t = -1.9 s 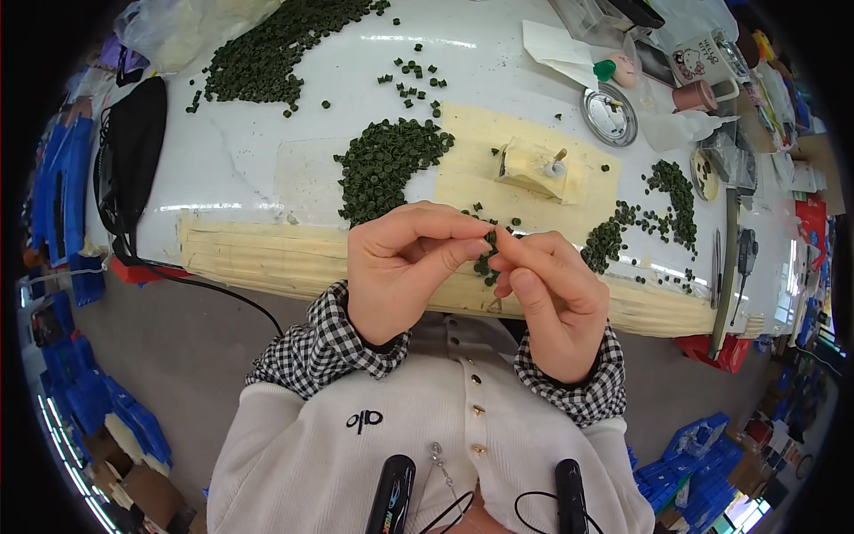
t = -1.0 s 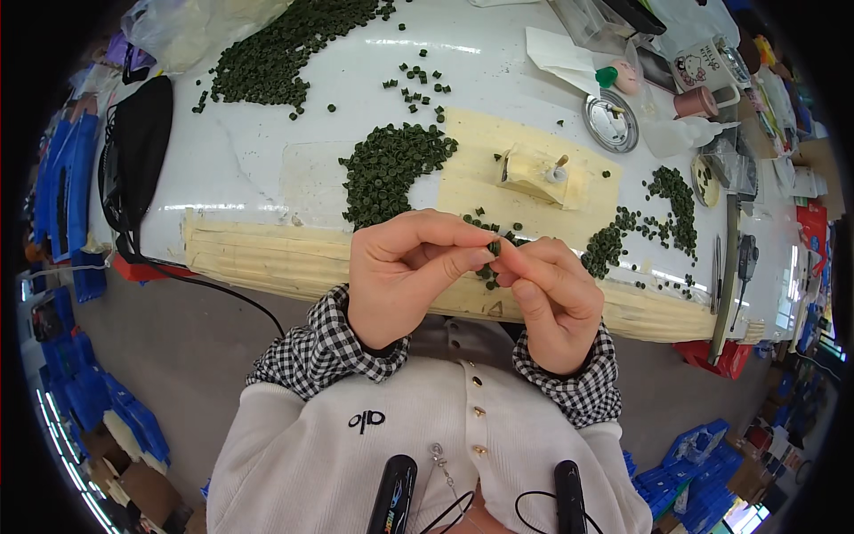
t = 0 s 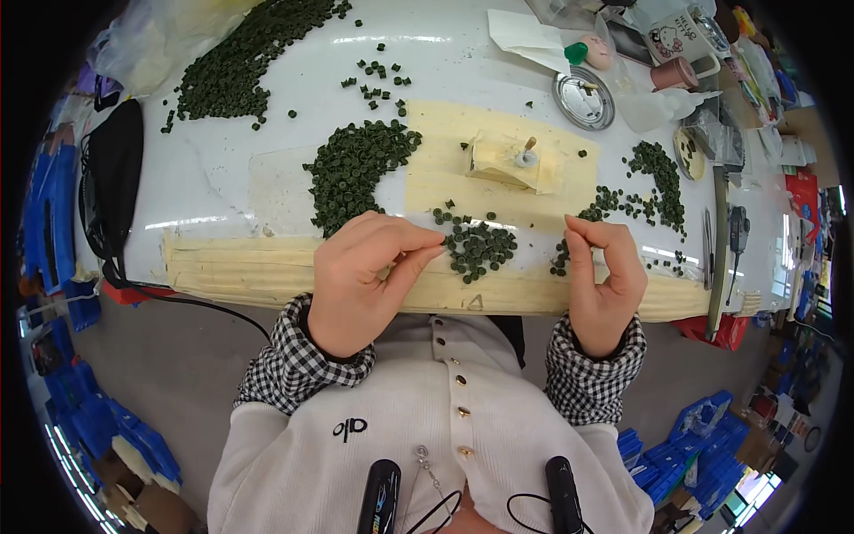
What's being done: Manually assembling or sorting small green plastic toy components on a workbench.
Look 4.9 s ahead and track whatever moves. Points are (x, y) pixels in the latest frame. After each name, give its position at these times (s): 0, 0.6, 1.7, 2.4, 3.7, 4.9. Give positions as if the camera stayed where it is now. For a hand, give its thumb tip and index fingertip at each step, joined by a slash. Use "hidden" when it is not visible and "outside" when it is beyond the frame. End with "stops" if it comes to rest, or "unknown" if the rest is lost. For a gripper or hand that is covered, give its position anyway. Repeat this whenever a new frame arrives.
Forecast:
tiny green plastic cap: hidden hidden hidden (505, 253) (482, 257) hidden
left hand: (432, 252)/(434, 240) (417, 235)/(426, 218) (386, 214)/(388, 203) (447, 267)/(459, 245) (458, 277)/(461, 257) (451, 266)/(460, 242)
right hand: (568, 239)/(570, 225) (561, 242)/(571, 237) (546, 250)/(553, 236) (508, 263)/(506, 247) (481, 271)/(489, 255) (483, 279)/(480, 248)

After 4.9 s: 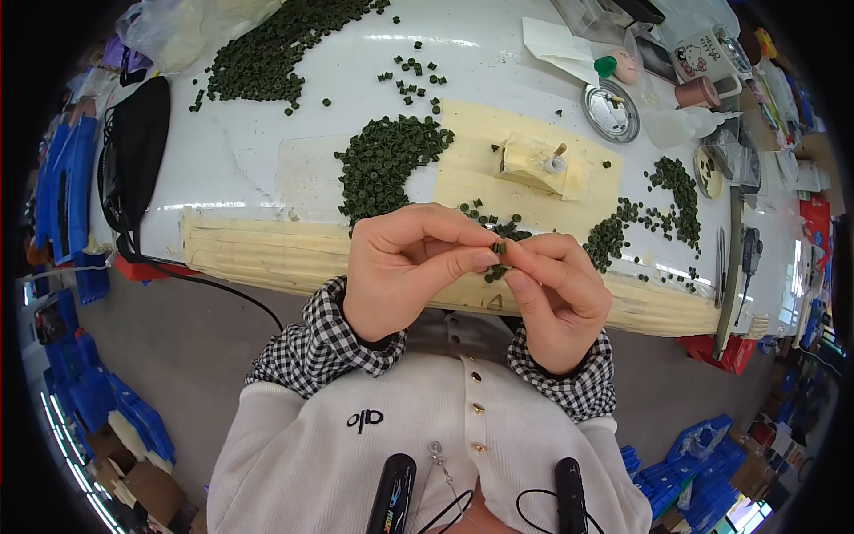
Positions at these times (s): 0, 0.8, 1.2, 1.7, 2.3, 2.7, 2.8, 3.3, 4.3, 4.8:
needle applicator with tan handle: (560, 150) (560, 150) (560, 150) (594, 225) (538, 225) (590, 195) (595, 166) (555, 160) stops
small green plastic wheel: (498, 248) (498, 240) (490, 235) (490, 239) (494, 244) (494, 243) (489, 241) (480, 232) (481, 234) (484, 238)
left hand: (476, 262)/(487, 239) (474, 252)/(484, 233) (471, 250)/(478, 230) (471, 254)/(481, 233) (475, 257)/(484, 237) (474, 259)/(484, 236) (470, 256)/(480, 235) (464, 248)/(468, 226) (463, 246)/(475, 228) (461, 251)/(472, 231)
right hand: (505, 278)/(506, 247) (507, 265)/(505, 234) (574, 167)/(588, 148) (594, 212)/(603, 204) (547, 225)/(543, 212) (607, 193)/(594, 181) (618, 169)/(614, 162) (574, 183)/(587, 163) (499, 261)/(491, 224) (501, 264)/(493, 230)

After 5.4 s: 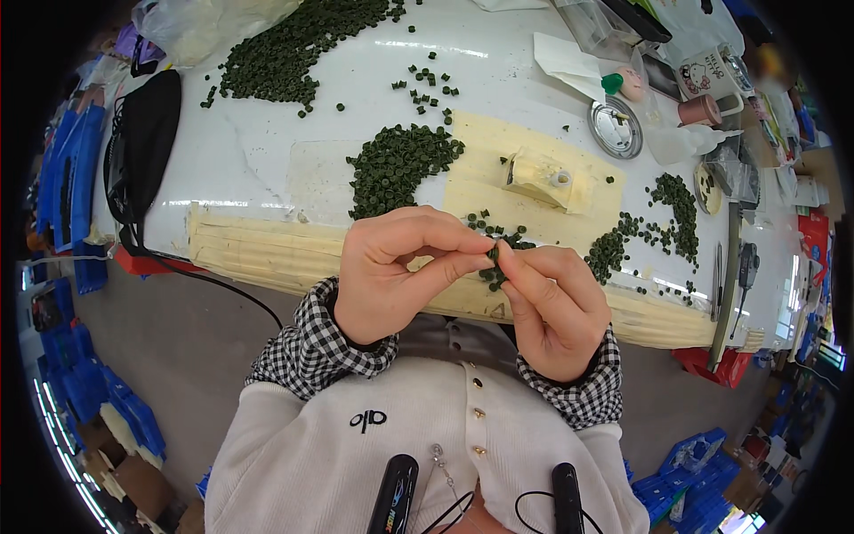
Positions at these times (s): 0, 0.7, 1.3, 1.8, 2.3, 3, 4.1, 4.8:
small green plastic wheel: (492, 252) (493, 258) (495, 263) (504, 270) (503, 273) (502, 269) hidden hidden
left hand: (474, 264)/(486, 243) (470, 265)/(483, 252) (475, 272)/(488, 252) (482, 278)/(496, 260) (482, 279)/(493, 262) (478, 273)/(497, 257) (421, 225)/(420, 214) (467, 258)/(471, 248)

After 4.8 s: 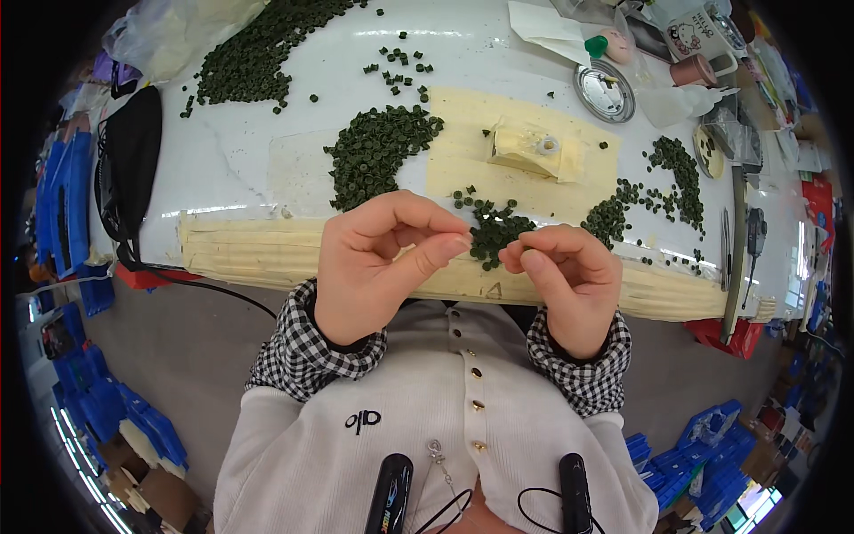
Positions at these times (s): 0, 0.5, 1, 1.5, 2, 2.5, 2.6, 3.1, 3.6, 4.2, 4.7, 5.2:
small green plastic wheel: hidden (478, 241) (478, 236) (486, 248) (492, 236) (483, 237) (480, 235) (478, 229) (481, 223) (481, 230) (484, 231) (485, 236)
tiny green plastic cap: (527, 248) (524, 241) (511, 242) (499, 243) hidden hidden hidden hidden hidden hidden hidden hidden
left hand: (451, 238)/(455, 227) (466, 242)/(483, 222) (462, 249)/(476, 227) (469, 256)/(482, 238) (468, 245)/(478, 228) (465, 248)/(475, 230) (463, 241)/(474, 224) (462, 236)/(471, 213) (463, 237)/(469, 215) (462, 245)/(472, 223) stops
right hand: (526, 262)/(522, 237) (530, 249)/(517, 230) (512, 253)/(513, 236) (499, 251)/(505, 237) (498, 250)/(505, 232) (497, 265)/(494, 237) (497, 265)/(494, 234) (493, 267)/(485, 228) (493, 263)/(489, 223) (494, 265)/(484, 227) (496, 264)/(487, 227) (500, 265)/(496, 228)

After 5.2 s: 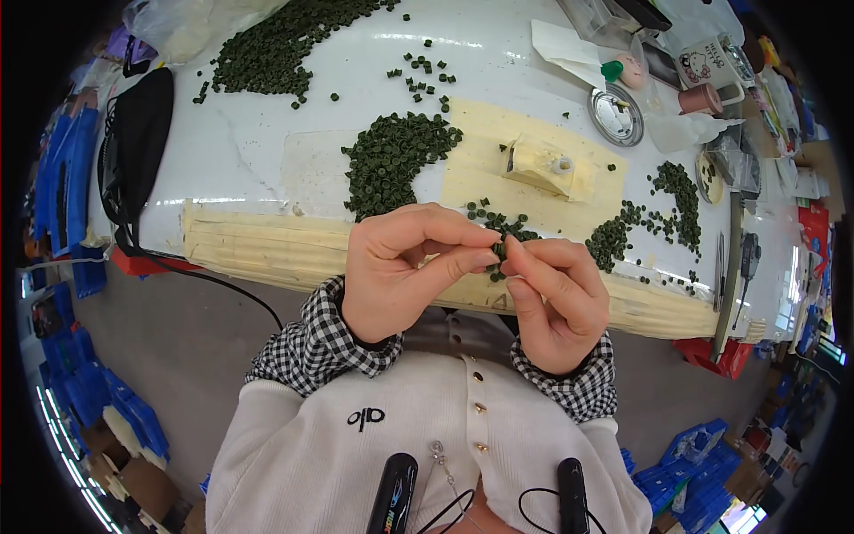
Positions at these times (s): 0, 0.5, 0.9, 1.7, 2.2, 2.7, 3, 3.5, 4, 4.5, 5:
needle applicator with tan handle: (564, 163) (564, 158) (571, 160) (549, 238) (599, 163) (579, 167) stops
small green plastic wheel: (499, 248) (496, 239) (497, 238) (500, 247) (497, 243) (493, 238) (496, 240) (469, 245) hidden hidden hidden
left hand: (475, 259)/(489, 239) (473, 253)/(483, 233) (475, 252)/(484, 232) (480, 260)/(492, 240) (476, 256)/(488, 236) (472, 249)/(482, 233) (475, 251)/(485, 232) (458, 256)/(460, 241) (426, 215)/(430, 200) (412, 235)/(412, 227) (475, 261)/(476, 250)
right hand: (510, 277)/(512, 241) (577, 168)/(584, 150) (592, 167)/(603, 153) (552, 232)/(550, 221) (625, 163)/(627, 161) (563, 238)/(566, 212) (508, 278)/(506, 239) (575, 253)/(581, 235) (592, 244)/(600, 239) (587, 249)/(597, 240) (543, 268)/(535, 246)

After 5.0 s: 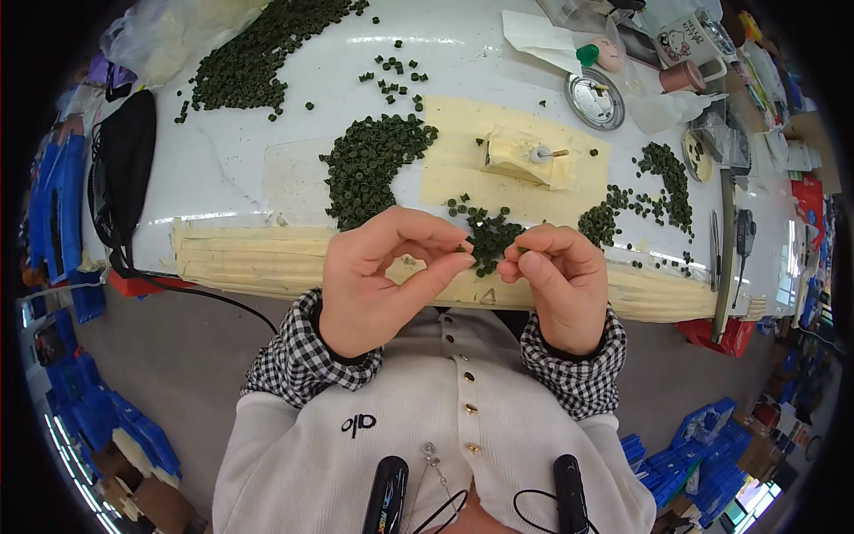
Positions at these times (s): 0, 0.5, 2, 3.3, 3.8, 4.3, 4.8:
needle applicator with tan handle: (556, 154) (556, 154) (556, 154) (556, 154) (556, 154) (561, 220) (522, 225)
small green plastic wheel: (464, 250) (482, 245) (485, 246) (482, 236) (474, 225) (478, 232) (482, 241)
tiny green plastic cap: (523, 251) (501, 249) hidden hidden hidden hidden hidden
left hand: (458, 258)/(457, 246) (469, 257)/(482, 233) (463, 257)/(484, 234) (464, 247)/(471, 229) (455, 237)/(464, 218) (456, 245)/(467, 227) (462, 252)/(472, 233)
right hand: (527, 259)/(518, 238) (497, 263)/(505, 242) (489, 269)/(490, 243) (492, 263)/(487, 231) (567, 164)/(583, 139) (579, 211)/(587, 204) (545, 221)/(538, 215)

